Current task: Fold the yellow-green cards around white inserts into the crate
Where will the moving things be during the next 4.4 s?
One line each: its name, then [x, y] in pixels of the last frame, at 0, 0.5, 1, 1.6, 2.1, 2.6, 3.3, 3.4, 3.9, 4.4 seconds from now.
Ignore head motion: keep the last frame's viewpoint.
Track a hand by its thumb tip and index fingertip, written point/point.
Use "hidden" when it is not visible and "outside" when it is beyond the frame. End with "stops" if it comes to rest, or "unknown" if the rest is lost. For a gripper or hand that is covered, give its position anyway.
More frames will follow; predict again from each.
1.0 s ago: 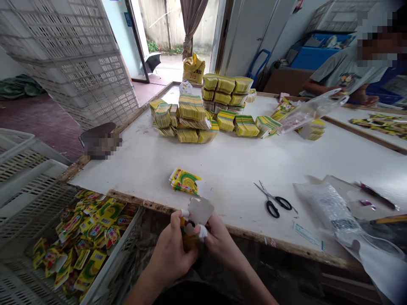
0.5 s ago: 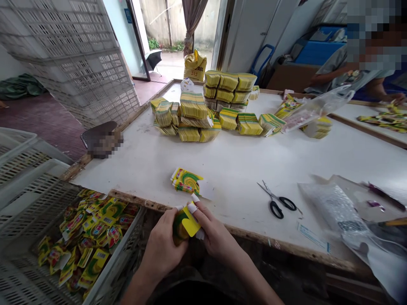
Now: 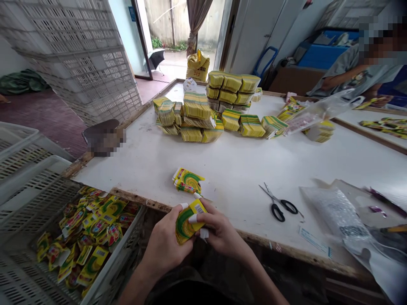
yellow-green card box: [190, 220] [90, 239] hidden hidden hidden hidden hidden hidden hidden hidden
yellow-green card box: [190, 180] [189, 181] [152, 223] [177, 232] [184, 223] [190, 225] [196, 231] [196, 230] [192, 222] [187, 225]
left hand: [190, 235]/[187, 208] [110, 226]/[139, 211] [140, 221]/[159, 206] [140, 232]/[174, 208] [193, 231]/[176, 205] [196, 236]/[180, 205] [190, 238]/[192, 223] [189, 238]/[191, 223] [190, 232]/[184, 204] [182, 236]/[183, 213]
right hand: [197, 234]/[189, 219] [201, 194]/[196, 182] [174, 244]/[175, 213] [201, 222]/[192, 227] [204, 225]/[206, 215] [207, 214]/[190, 223] [204, 219]/[198, 223] [201, 220]/[196, 224] [199, 224]/[189, 204] [202, 227]/[192, 223]

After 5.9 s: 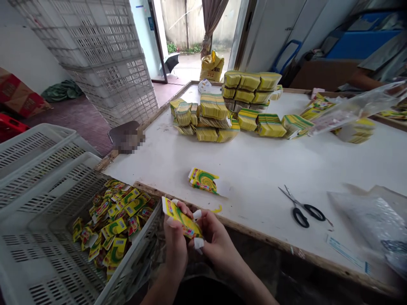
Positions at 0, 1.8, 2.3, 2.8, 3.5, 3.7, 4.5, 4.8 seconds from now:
yellow-green card box: [182, 219] [208, 228] [209, 222] [209, 227] [202, 222] [202, 219] hidden hidden
yellow-green card box: [204, 180] [204, 180] [204, 180] [204, 180] [204, 180] [204, 180] [204, 180] [173, 209]
left hand: [173, 222]/[184, 208] [211, 237]/[201, 209] [210, 237]/[201, 215] [208, 240]/[203, 216] [202, 234]/[200, 212] [202, 233]/[201, 210] [157, 210]/[170, 201] [155, 217]/[171, 197]

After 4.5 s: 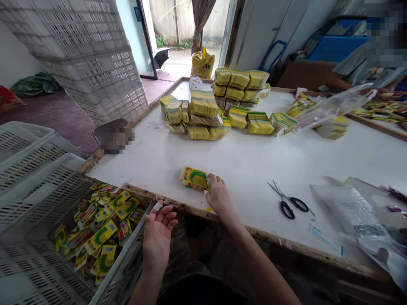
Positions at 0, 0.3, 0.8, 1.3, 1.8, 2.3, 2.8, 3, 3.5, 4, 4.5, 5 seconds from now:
yellow-green card box: [196, 179] [164, 212] [187, 213] [187, 235] [195, 212] [196, 216] [197, 225] [203, 227] [201, 224] [194, 222] [196, 220] [198, 218]
left hand: [147, 213]/[162, 202] [145, 221]/[162, 199] [171, 213]/[177, 204] [166, 234]/[183, 201] [199, 227]/[192, 205] [200, 224]/[184, 197] [202, 232]/[189, 212] [205, 236]/[196, 215] [202, 236]/[199, 215] [190, 233]/[191, 208] [193, 233]/[195, 211] [197, 231]/[196, 209]
right hand: [211, 192]/[206, 179] [188, 227]/[187, 199] [189, 228]/[193, 212] [206, 224]/[198, 229] [216, 212]/[204, 212] [214, 217]/[214, 208] [216, 218]/[195, 220] [211, 222]/[201, 215] [199, 228]/[194, 213] [207, 224]/[195, 207] [204, 230]/[195, 219] [203, 230]/[199, 213]

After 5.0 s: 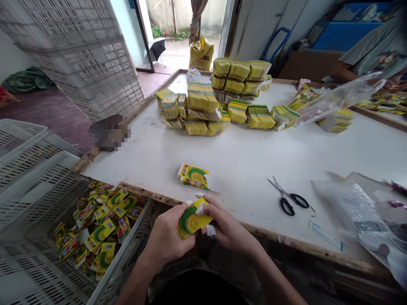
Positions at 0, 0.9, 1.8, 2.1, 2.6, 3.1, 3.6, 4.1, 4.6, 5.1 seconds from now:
yellow-green card box: [195, 176] [193, 176] [186, 207] [184, 241] [196, 220] [199, 226] [201, 229] [199, 222] [193, 220] [129, 221]
left hand: [194, 230]/[194, 207] [147, 216]/[164, 200] [177, 209]/[180, 206] [195, 261]/[192, 207] [200, 236]/[194, 209] [206, 244]/[194, 211] [205, 240]/[196, 217] [199, 230]/[190, 201] [191, 233]/[190, 208] [111, 231]/[135, 202]
right hand: [200, 229]/[196, 212] [205, 190]/[204, 177] [201, 212]/[200, 214] [206, 228]/[193, 234] [205, 220]/[213, 203] [221, 205]/[193, 217] [201, 216]/[199, 212] [207, 221]/[198, 197] [205, 227]/[195, 223] [202, 196]/[202, 182]

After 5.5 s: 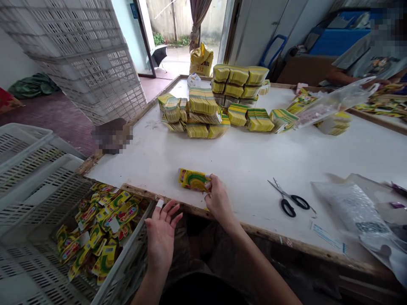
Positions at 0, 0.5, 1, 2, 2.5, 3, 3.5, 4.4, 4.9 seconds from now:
yellow-green card box: [194, 180] [174, 217] [190, 208] [201, 213] [203, 227] [205, 221] [207, 208] [205, 215] [209, 217]
left hand: [145, 217]/[164, 199] [161, 224]/[178, 203] [183, 211]/[184, 205] [208, 227]/[192, 199] [206, 234]/[193, 215] [202, 224]/[200, 214] [195, 212]/[200, 208] [201, 222]/[197, 208] [200, 227]/[206, 211]
right hand: [209, 194]/[206, 178] [180, 245]/[186, 220] [200, 221]/[208, 220] [213, 213]/[217, 204] [228, 223]/[202, 218] [202, 220]/[202, 215] [210, 216]/[209, 216] [210, 225]/[211, 217] [202, 206]/[204, 208]

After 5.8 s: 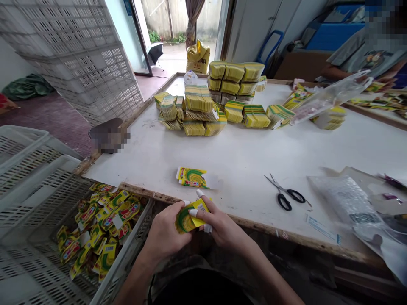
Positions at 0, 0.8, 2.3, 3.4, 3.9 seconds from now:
yellow-green card box: [193, 177] [193, 177] [169, 210] [194, 208] [195, 214]
right hand: [204, 224]/[189, 212] [200, 220]/[192, 205] [176, 232]/[184, 213] [207, 210]/[210, 203] [212, 206]/[205, 216]

